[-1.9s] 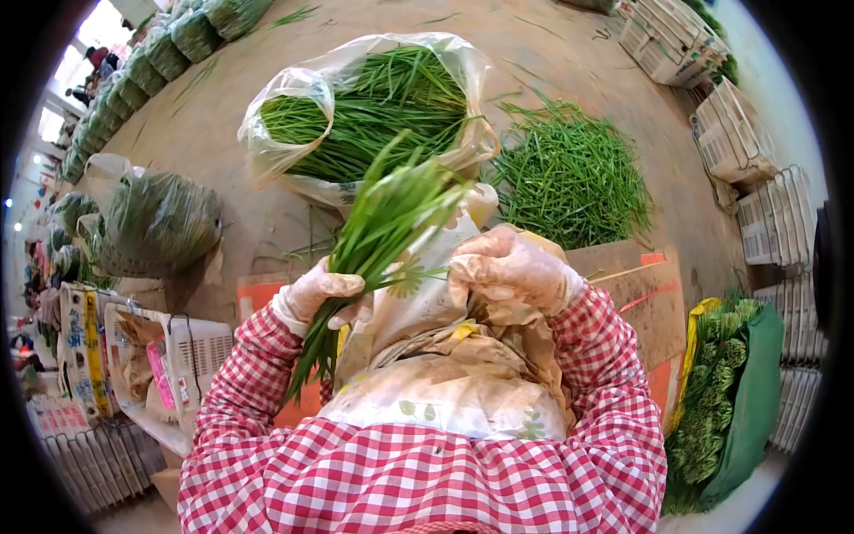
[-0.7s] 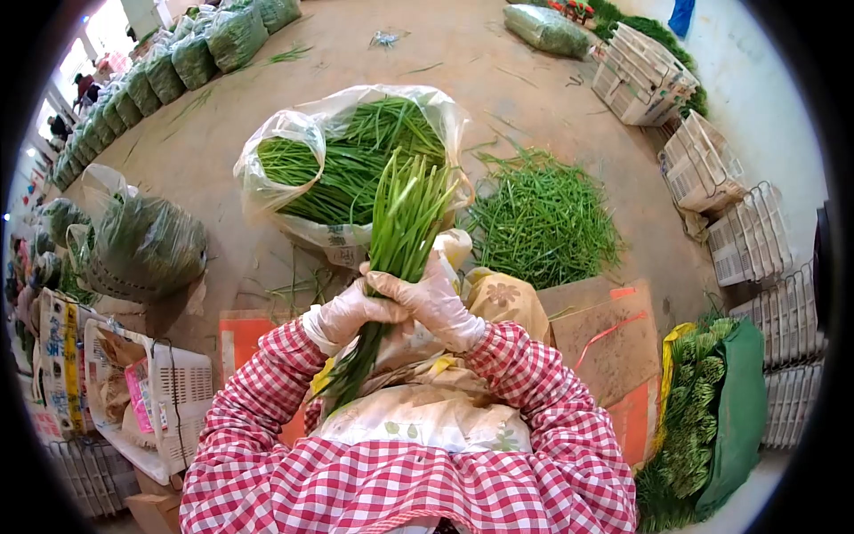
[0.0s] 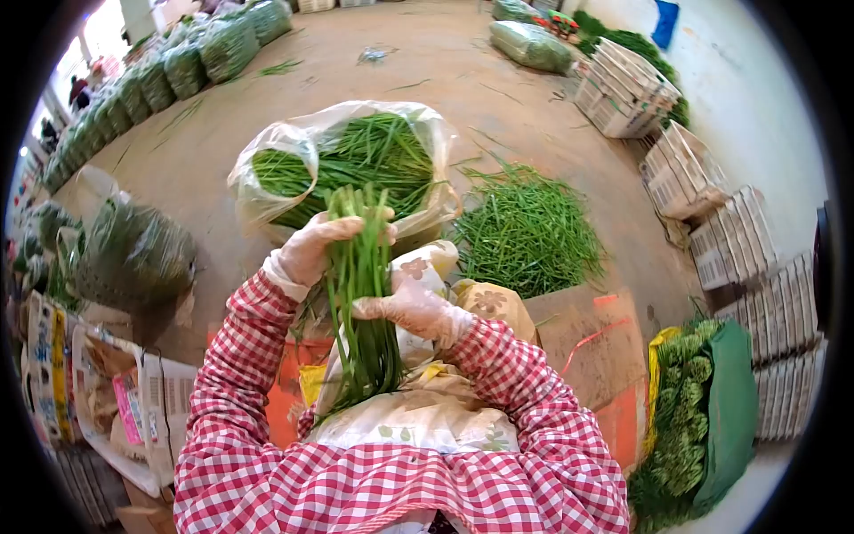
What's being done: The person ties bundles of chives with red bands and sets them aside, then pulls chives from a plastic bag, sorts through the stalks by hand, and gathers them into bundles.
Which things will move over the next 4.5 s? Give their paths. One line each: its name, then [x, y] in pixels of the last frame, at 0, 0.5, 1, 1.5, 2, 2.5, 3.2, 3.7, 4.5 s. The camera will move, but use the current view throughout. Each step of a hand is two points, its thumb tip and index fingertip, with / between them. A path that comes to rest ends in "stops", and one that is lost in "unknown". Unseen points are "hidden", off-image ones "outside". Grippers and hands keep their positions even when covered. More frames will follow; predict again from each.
small bunch of chives: [360, 294] [281, 180] [502, 208] [583, 242] [629, 320] [594, 335] hidden hidden hidden
open clear plastic bag of chives: [344, 174] [344, 174] [344, 174] [344, 174] [344, 174] [344, 174] [296, 156] [337, 155] [359, 148]
left hand: [357, 225]/[383, 208] [191, 78]/[206, 66] [507, 125]/[511, 87] [586, 172]/[595, 177] [346, 142]/[356, 140] [265, 269]/[276, 268] [243, 132]/[224, 121] [364, 170]/[368, 173] [387, 158]/[385, 111]
right hand: [355, 306]/[349, 288] [401, 261]/[399, 238] [437, 209]/[489, 143] [588, 285]/[613, 259] [641, 352]/[649, 325] [604, 320]/[621, 301] [438, 211]/[441, 174] [457, 198]/[457, 196] [436, 124]/[447, 94]

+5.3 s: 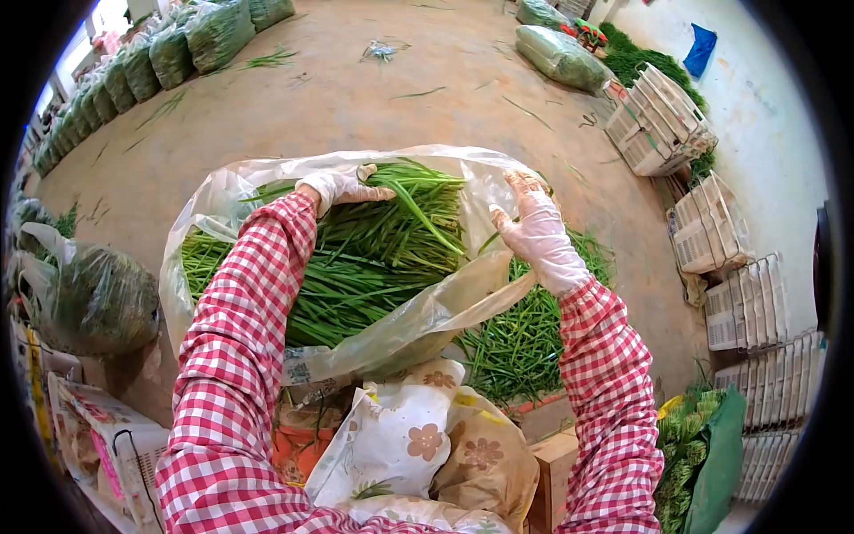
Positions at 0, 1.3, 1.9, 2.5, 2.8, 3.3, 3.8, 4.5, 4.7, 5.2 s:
open clear plastic bag of chives: [354, 260] [358, 261] [353, 266] [336, 270] [336, 270] [336, 270] [336, 270] [333, 257] [314, 260] [250, 272]
left hand: [385, 200]/[371, 172] [431, 187]/[400, 174] [411, 235]/[399, 175] [420, 226]/[408, 185] [400, 205]/[405, 189] [422, 234]/[395, 194] [374, 191]/[375, 156] [244, 311]/[241, 281] [168, 298]/[163, 289] [80, 262]/[82, 239]
right hand: [496, 208]/[510, 171] [494, 190]/[504, 164] [507, 217]/[513, 197] [469, 235]/[470, 198] [411, 260]/[379, 228] [438, 229]/[428, 174] [441, 214]/[439, 165] [304, 249]/[314, 220] [276, 252]/[288, 221] [204, 320]/[184, 231]

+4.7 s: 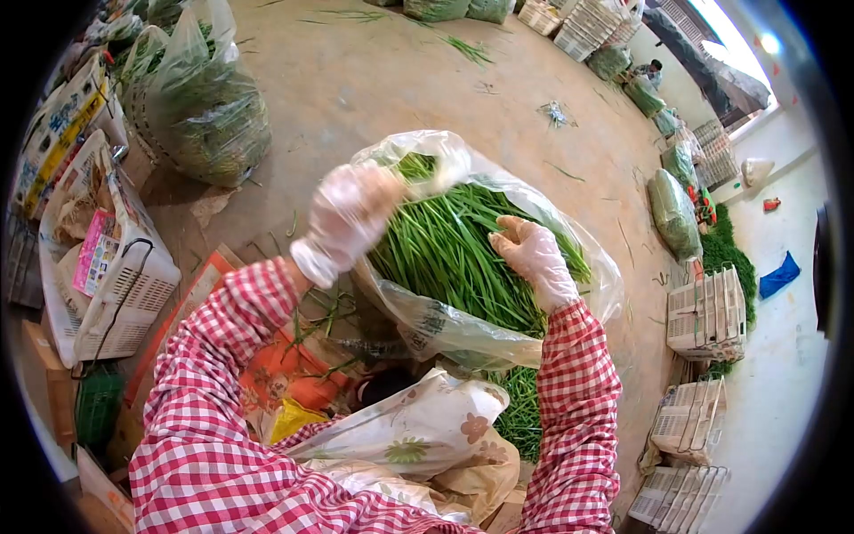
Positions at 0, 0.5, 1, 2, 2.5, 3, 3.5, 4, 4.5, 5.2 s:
open clear plastic bag of chives: [474, 254] [461, 233] [456, 224] [487, 252] [487, 252] [487, 252] [487, 252] [487, 252] [470, 254] [460, 256]
thick bunch of chives: hidden [427, 206] [426, 214] [487, 228] [488, 223] [471, 237] [511, 283] [520, 295] [516, 303] [524, 304]
left hand: [395, 196]/[399, 187] [353, 87]/[363, 72] [338, 113]/[346, 97] [306, 156]/[278, 116] [449, 295]/[471, 272] [422, 172]/[433, 161] [489, 234]/[514, 229] [552, 271]/[562, 271] [381, 97]/[391, 108] [478, 236]/[491, 211]
right hand: [495, 238]/[504, 221] [366, 229]/[412, 153] [375, 210]/[421, 147] [496, 228]/[516, 197] [490, 235]/[509, 200] [478, 244]/[502, 205] [490, 291]/[543, 241] [573, 274]/[577, 237] [582, 289]/[605, 273] [560, 291]/[589, 270]

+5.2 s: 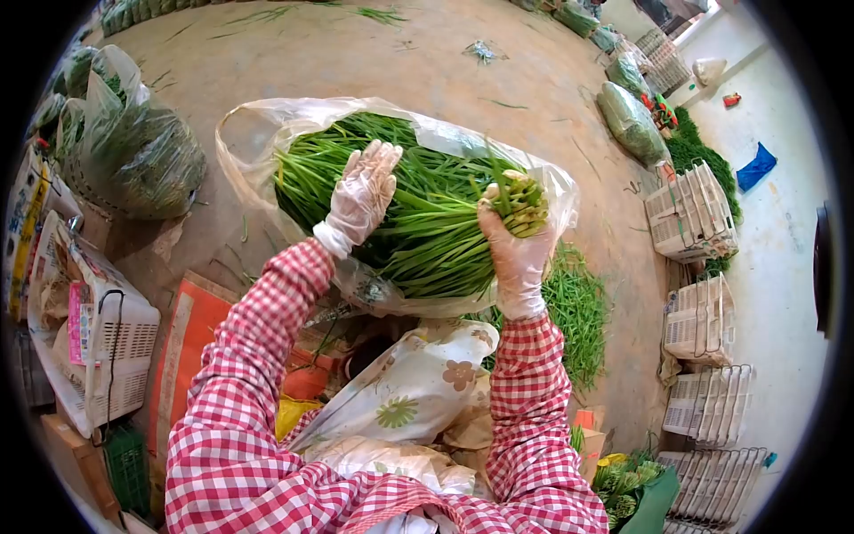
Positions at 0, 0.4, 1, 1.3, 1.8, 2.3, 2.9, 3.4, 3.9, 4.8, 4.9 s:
thick bunch of chives: [454, 234] [593, 221] [746, 256] [718, 267] [514, 443] [676, 318] [739, 377] [383, 468] [369, 445] [379, 429] [368, 424]
left hand: [393, 180]/[399, 152] [387, 198]/[377, 161] [328, 229]/[343, 223] [283, 120]/[289, 119] [161, 170]/[197, 138] [273, 314]/[312, 351] [191, 118]/[190, 101] [326, 476]/[359, 307] [346, 466]/[359, 430] [331, 454]/[357, 440] [323, 444]/[350, 432]
right hand: [483, 208]/[511, 178] [728, 191]/[738, 165] unknown

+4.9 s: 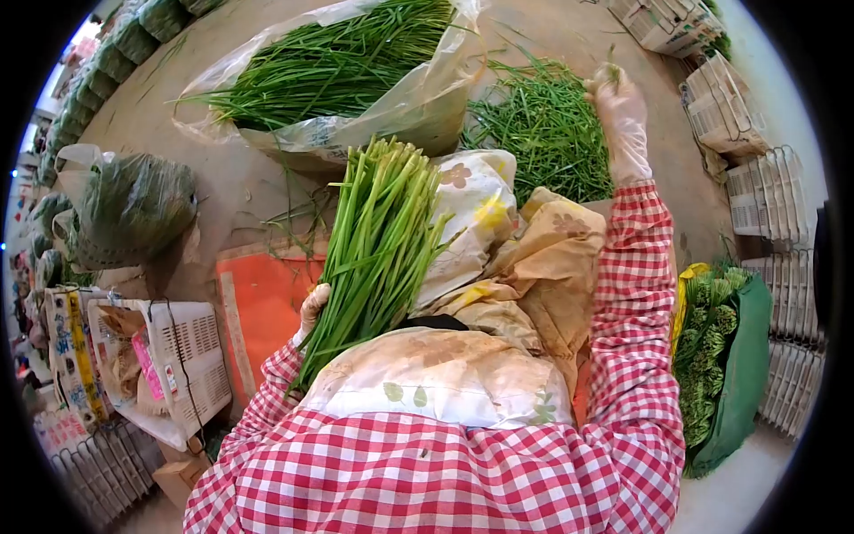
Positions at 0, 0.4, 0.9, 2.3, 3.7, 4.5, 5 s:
thick bunch of chives: [371, 254] [375, 245] [390, 244] [381, 252] [408, 234] [385, 246] [393, 239]
left hand: [331, 290]/[361, 272] [320, 295]/[350, 283] [329, 279]/[365, 261] [336, 301]/[370, 258] [364, 272]/[394, 250] [343, 269]/[370, 250] [340, 266]/[371, 250]
right hand: [606, 66]/[589, 69] [467, 198]/[469, 170] [442, 210]/[455, 153] [435, 189]/[458, 168] [458, 173]/[458, 163] [542, 90]/[564, 63] [443, 151]/[426, 147]

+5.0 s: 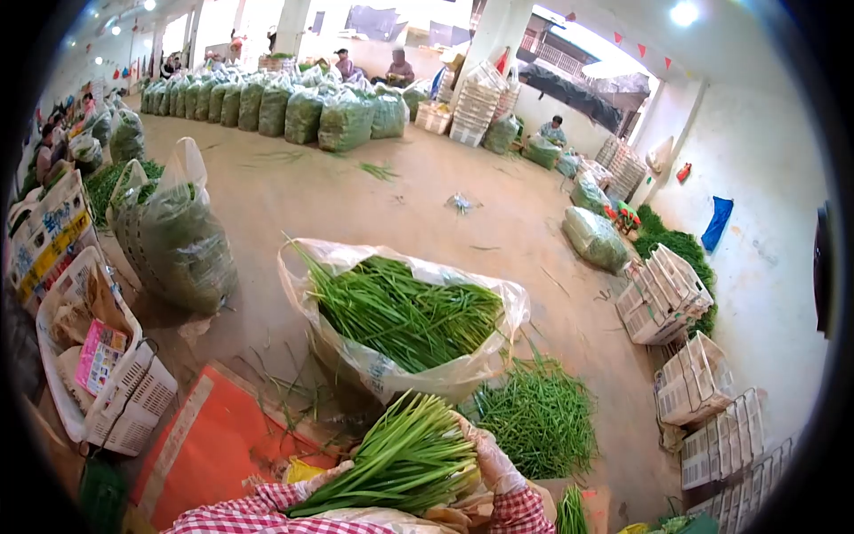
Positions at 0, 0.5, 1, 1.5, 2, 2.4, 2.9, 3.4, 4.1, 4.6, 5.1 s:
thick bunch of chives: [400, 463] [390, 460] [386, 457] [379, 442] [385, 453] [389, 452] [396, 466] [397, 464] [402, 454] [384, 470] [393, 436]
left hand: [351, 461]/[371, 461] [345, 460]/[371, 460] [319, 448]/[362, 453] [306, 433]/[358, 437] [326, 439]/[363, 445] [325, 454]/[349, 461] [349, 463]/[356, 471] [335, 468]/[335, 476] [358, 477]/[368, 469] [339, 474]/[352, 471] [353, 457]/[361, 461]
right hand: [465, 426]/[451, 416] [461, 433]/[450, 416] [556, 398]/[559, 389] [433, 462]/[443, 439] [525, 419]/[525, 414] [442, 459]/[453, 436] [450, 473]/[454, 460] [502, 430]/[503, 429] [495, 399]/[491, 404] [388, 308]/[394, 276] [458, 417]/[383, 398]

